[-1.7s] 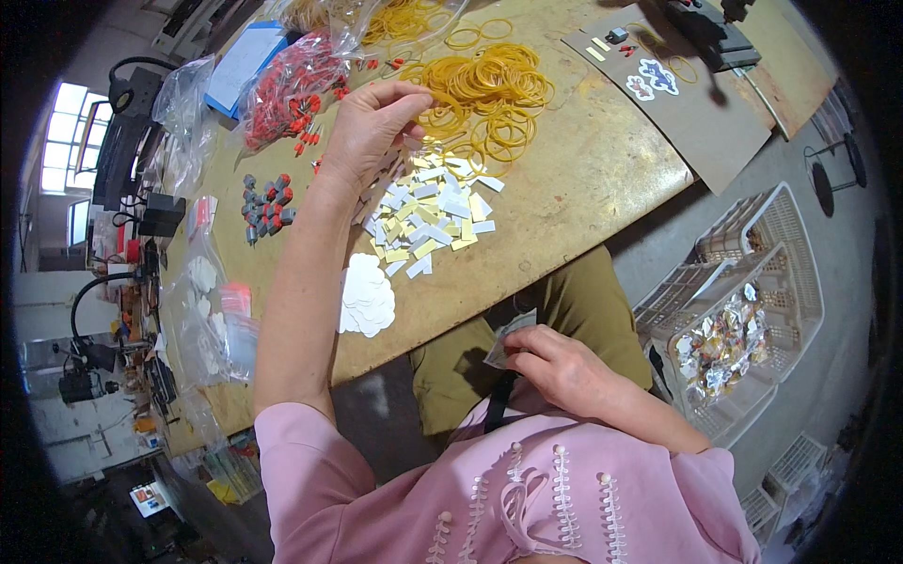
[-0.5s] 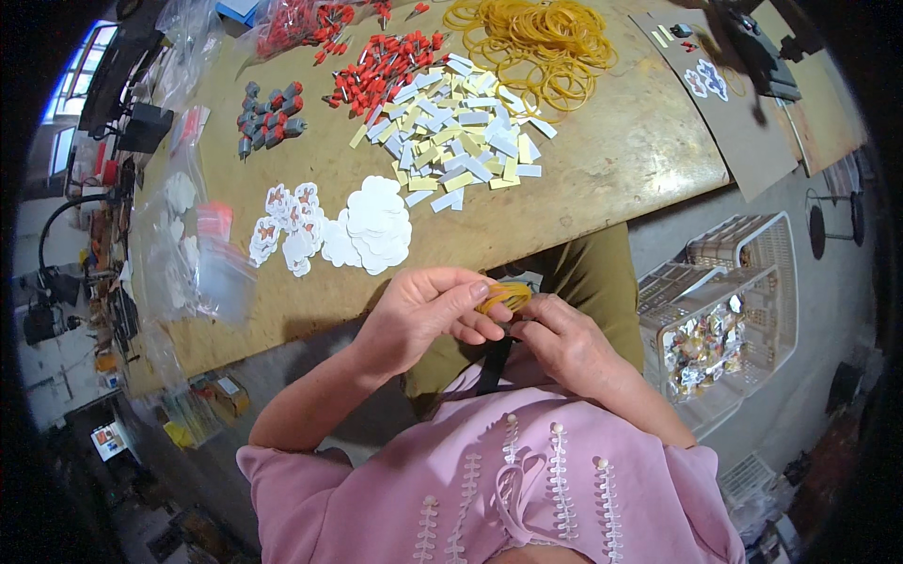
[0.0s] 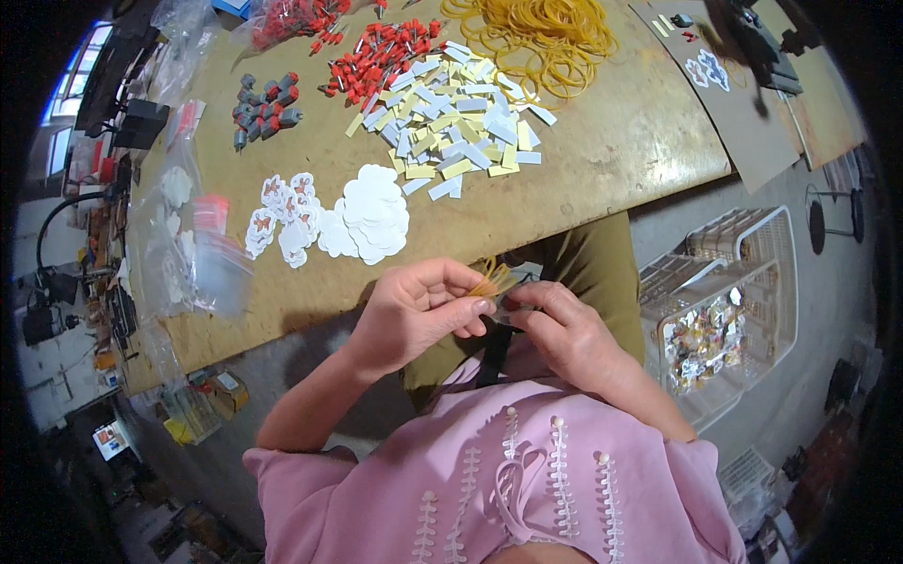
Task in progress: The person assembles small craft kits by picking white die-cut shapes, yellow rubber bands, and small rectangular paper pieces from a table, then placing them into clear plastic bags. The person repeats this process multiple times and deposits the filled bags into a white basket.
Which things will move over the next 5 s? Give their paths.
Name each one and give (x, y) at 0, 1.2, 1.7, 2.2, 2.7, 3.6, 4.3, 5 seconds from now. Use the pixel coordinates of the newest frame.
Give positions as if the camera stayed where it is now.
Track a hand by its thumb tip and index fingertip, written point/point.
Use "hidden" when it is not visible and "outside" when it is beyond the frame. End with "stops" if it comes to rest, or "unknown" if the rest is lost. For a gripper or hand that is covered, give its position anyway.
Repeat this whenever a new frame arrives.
clear zip bag: (509, 303) (486, 341) (493, 316) (498, 320) (488, 319) (501, 310) (557, 287) hidden
bunch of yellow rubber bands: (491, 279) (488, 339) (501, 324) (507, 322) (492, 320) (499, 317) (559, 292) hidden
left hand: (476, 301)/(485, 288) (486, 361)/(471, 346) (481, 366)/(488, 325) (486, 366)/(484, 333) (481, 341)/(473, 303) (474, 306)/(475, 302) (486, 328)/(484, 328) (270, 277)/(260, 269)
right hand: (530, 337)/(521, 319) (512, 359)/(496, 346) (514, 346)/(499, 324) (515, 355)/(501, 329) (515, 336)/(506, 321) (528, 300)/(523, 288) (592, 274)/(587, 272) (742, 318)/(744, 304)

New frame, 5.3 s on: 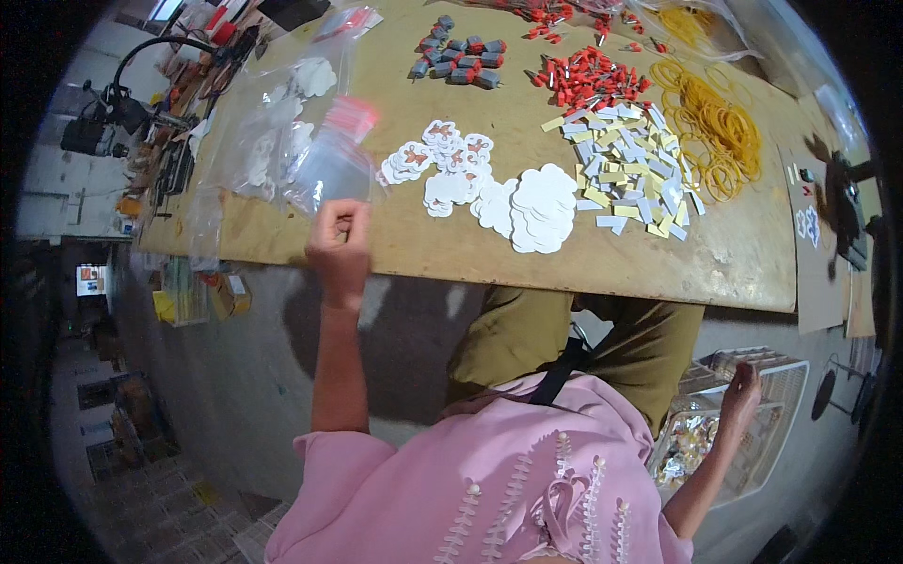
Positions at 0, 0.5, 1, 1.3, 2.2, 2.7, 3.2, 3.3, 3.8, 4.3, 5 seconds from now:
clear zip bag: (340, 183) (582, 338) (584, 346) (582, 346) (571, 355) (573, 353) (580, 344) (579, 343) (584, 338) (595, 324) (575, 349)
large white die-cut sticker with purple print: hidden hidden hidden hidden hidden (530, 204) (536, 204) (535, 203) (538, 199) (601, 327) (577, 345)
left hand: (357, 210)/(354, 209) (550, 370)/(560, 367) (581, 363)/(578, 343) (575, 339)/(570, 336) (552, 320)/(567, 305) (533, 213)/(533, 194) (523, 209)/(530, 193) (523, 208)/(530, 192) (518, 198)/(532, 188) (570, 320)/(576, 310) (560, 349)/(568, 335)
right hand: (738, 373)/(739, 367) (584, 341)/(570, 352) (592, 340)/(586, 349) (582, 340)/(584, 354) (598, 384)/(592, 366) (594, 381)/(589, 365) (596, 370)/(590, 354) (596, 369)/(590, 354) (598, 366)/(594, 348) (593, 360)/(595, 338) (585, 369)/(580, 349)

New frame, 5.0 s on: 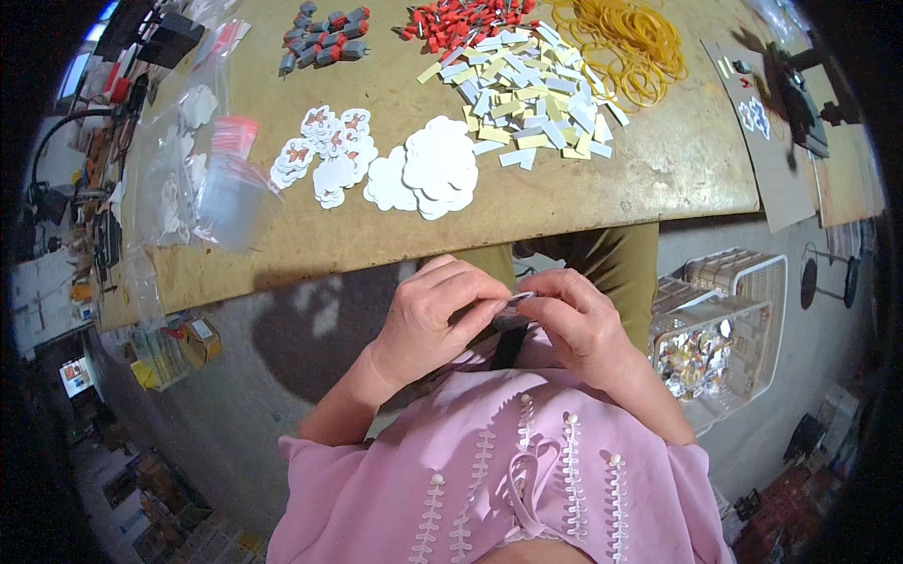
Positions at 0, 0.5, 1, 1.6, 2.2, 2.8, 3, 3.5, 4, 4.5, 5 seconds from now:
clear zip bag: (516, 306) (519, 313) (499, 313) (507, 309) (515, 285) (509, 285) (509, 283) (508, 284) (507, 280) (504, 294) (516, 301)
large white die-cut sticker with purple print: (518, 300) (509, 307) (502, 313) (508, 310) (513, 292) (506, 293) (504, 291) (505, 292) (503, 288) (501, 302) hidden
small white die-cut sticker: hidden hidden (330, 187) (339, 171) (328, 172) (318, 169) (320, 168) (315, 171) (491, 297) (498, 304) hidden
left hand: (500, 310)/(502, 293) (498, 330)/(505, 320) (337, 196)/(330, 174) (337, 187)/(329, 171) (319, 184)/(315, 173) (310, 184)/(307, 178) (361, 244)/(361, 236) (319, 177)/(312, 167) (457, 292)/(455, 285) (403, 263)/(411, 249) (353, 66)/(360, 39)
right hand: (536, 323)/(523, 303) (534, 324)/(531, 312) (539, 319)/(532, 312) (545, 323)/(529, 304) (538, 320)/(529, 296) (533, 319)/(524, 295) (530, 322)/(520, 296) (529, 324)/(518, 300) (516, 324)/(508, 300) (527, 329)/(519, 303) (537, 327)/(529, 306)

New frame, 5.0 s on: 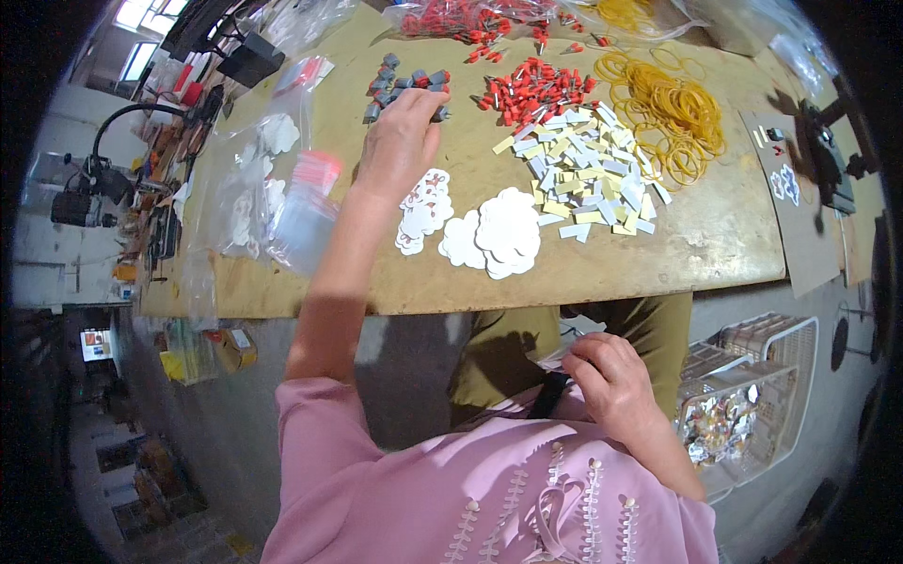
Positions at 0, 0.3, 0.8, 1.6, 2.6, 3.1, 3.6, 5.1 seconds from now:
clear zip bag: (562, 355) (580, 337) (576, 349) (590, 342) (593, 345) (606, 351) (611, 341) (589, 353)
small gray and red motor: (439, 113) (429, 117) (585, 338) (589, 342) hidden hidden hidden hidden
bunch of yellow rubber bands: hidden hidden hidden hidden hidden (682, 165) (668, 142) (556, 368)
left hand: (436, 125)/(444, 100) (433, 127)/(433, 106) (565, 341)/(579, 333) (476, 130)/(465, 123) (569, 364)/(582, 350) (658, 172)/(674, 158) (660, 142)/(656, 137) (545, 370)/(552, 365)
right hand: (577, 380)/(573, 361) (591, 370)/(590, 349) (582, 371)/(582, 351) (597, 377)/(594, 357) (601, 384)/(601, 362) (616, 383)/(618, 362) (617, 380)/(621, 359) (602, 376)/(600, 363)

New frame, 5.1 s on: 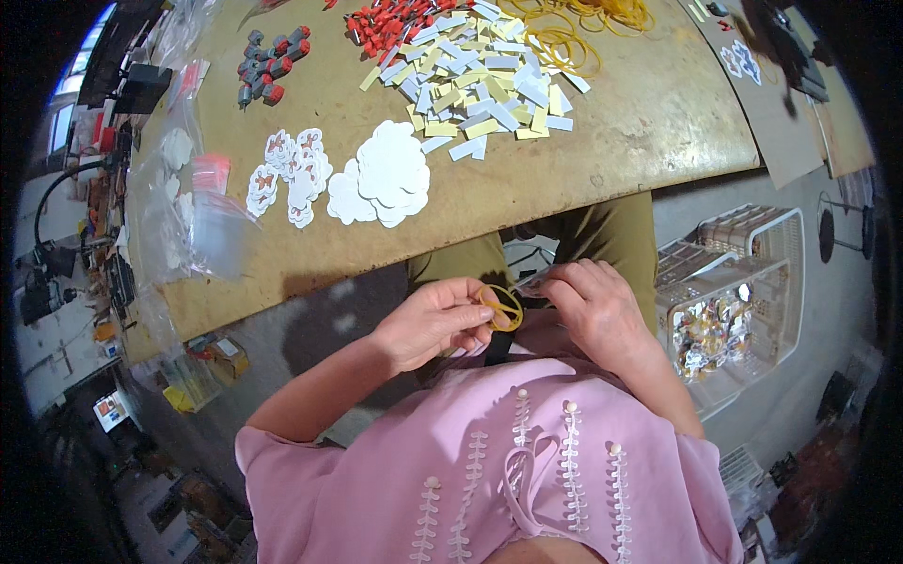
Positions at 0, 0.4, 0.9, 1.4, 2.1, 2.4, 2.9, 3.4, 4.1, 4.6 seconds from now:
clear zip bag: (535, 283) (542, 279) (535, 289) (519, 292) (514, 305) (507, 309) (515, 308) (508, 299) (515, 299) (507, 290)
bunch of yellow rubber bands: (501, 307) (494, 286) (503, 280) (498, 280) (514, 308) (508, 314) (510, 313) (510, 299) hidden hidden
left hand: (488, 312)/(495, 304) (488, 303)/(496, 289) (498, 302)/(505, 292) (478, 286)/(485, 275) (498, 332)/(488, 323) (491, 335)/(487, 315) (493, 335)/(499, 304) (497, 321)/(493, 290) (500, 300)/(497, 297) (504, 295)/(500, 284)
right hand: (556, 307)/(549, 292) (563, 305)/(556, 289) (557, 319)/(549, 299) (544, 318)/(534, 300) (527, 335)/(520, 316) (523, 340)/(517, 321) (526, 338)/(518, 313) (537, 321)/(529, 300) (531, 303)/(531, 291) (535, 286)/(534, 279)

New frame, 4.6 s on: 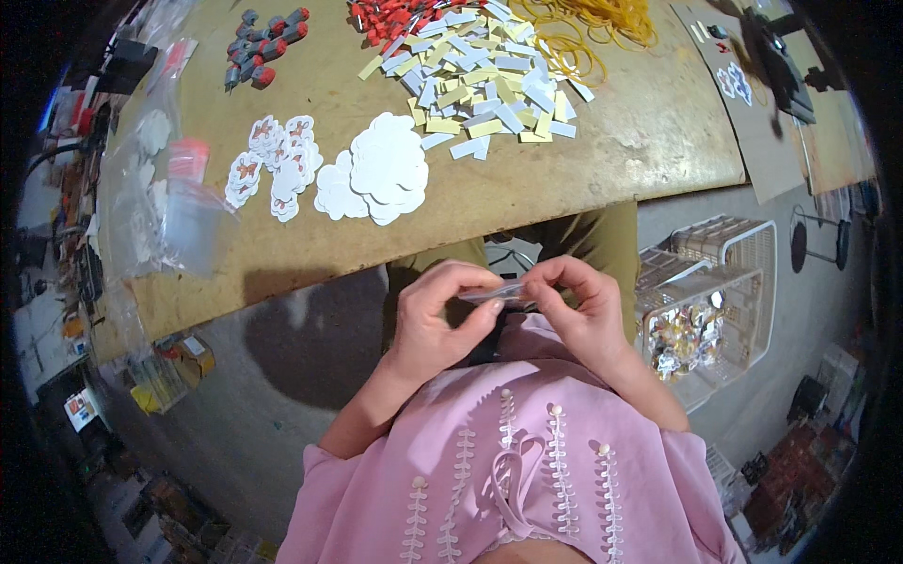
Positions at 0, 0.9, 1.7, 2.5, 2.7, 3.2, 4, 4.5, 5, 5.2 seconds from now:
clear zip bag: (497, 293) (511, 293) (575, 260) (527, 297) (525, 300) (536, 306) (547, 302) (528, 312) (534, 326) (529, 321)
large white die-cut sticker with purple print: hidden (518, 285) (579, 255) (535, 295) (532, 296) (540, 306) (549, 301) (525, 311) (536, 324) (529, 318)
small gray and red motor: hidden (484, 261) (593, 235) (531, 260) (526, 263) (548, 277) hidden hidden (508, 326) (502, 292)
small red-capped pins: hidden (494, 263) (577, 242) (516, 267) (513, 266) (530, 290) (518, 294) (501, 293) (503, 299) (503, 301)
bunch of yellow rubber bands: hidden (504, 304) (568, 268) (519, 305) (518, 305) (528, 318) hidden hidden (538, 327) (529, 322)
left hand: (493, 299)/(490, 288) (484, 272)/(496, 257) (459, 284)/(467, 277) (499, 284)/(512, 294) (494, 285)/(508, 295) (512, 321)/(516, 299) (517, 301)/(521, 285) (495, 281)/(513, 280) (498, 330)/(488, 339) (489, 313)/(484, 322)
right hand: (524, 290)/(523, 283) (550, 330)/(543, 322) (586, 262)/(582, 260) (556, 303)/(543, 291) (559, 297)/(541, 292) (551, 295)/(541, 288) (550, 286)/(522, 313) (592, 270)/(553, 299) (567, 291)/(558, 320) (559, 312)/(555, 319)

